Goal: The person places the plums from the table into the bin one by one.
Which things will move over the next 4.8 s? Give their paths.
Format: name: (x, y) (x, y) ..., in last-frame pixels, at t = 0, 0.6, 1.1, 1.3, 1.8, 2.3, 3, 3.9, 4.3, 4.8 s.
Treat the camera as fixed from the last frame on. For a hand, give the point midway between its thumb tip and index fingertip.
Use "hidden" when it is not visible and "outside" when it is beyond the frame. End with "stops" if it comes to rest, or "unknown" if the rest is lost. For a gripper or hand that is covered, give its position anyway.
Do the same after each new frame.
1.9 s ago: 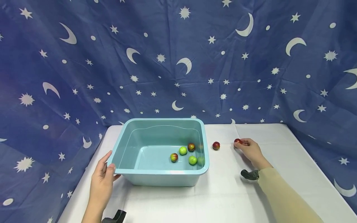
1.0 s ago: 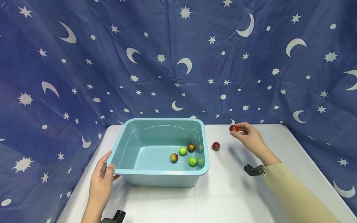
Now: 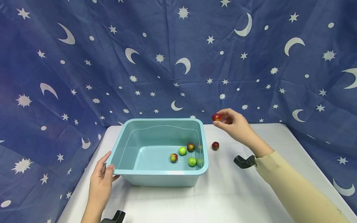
red plum: (217, 118) (210, 115) (202, 114) (197, 113) (185, 115) (174, 126) (171, 143) hidden hidden hidden
right hand: (214, 119) (208, 117) (200, 115) (196, 115) (183, 117) (174, 128) (171, 145) (175, 133) (195, 120) (211, 122)

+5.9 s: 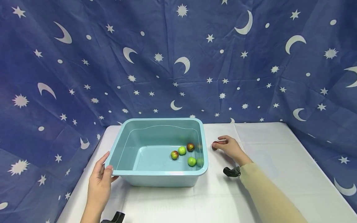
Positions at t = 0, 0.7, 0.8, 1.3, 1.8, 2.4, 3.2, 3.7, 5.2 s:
dark red plum: (215, 146) (216, 145) (217, 144) (218, 142) (224, 136) (220, 128) (208, 118) (191, 116) (174, 140)
right hand: (215, 141) (216, 144) (216, 143) (217, 142) (223, 136) (219, 129) (206, 120) (190, 117) (174, 141)

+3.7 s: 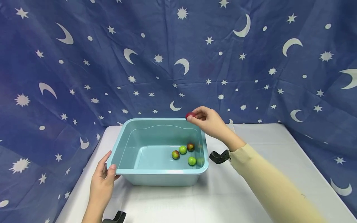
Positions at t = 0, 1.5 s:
dark red plum: (190, 116) (174, 139)
right hand: (190, 118) (174, 141)

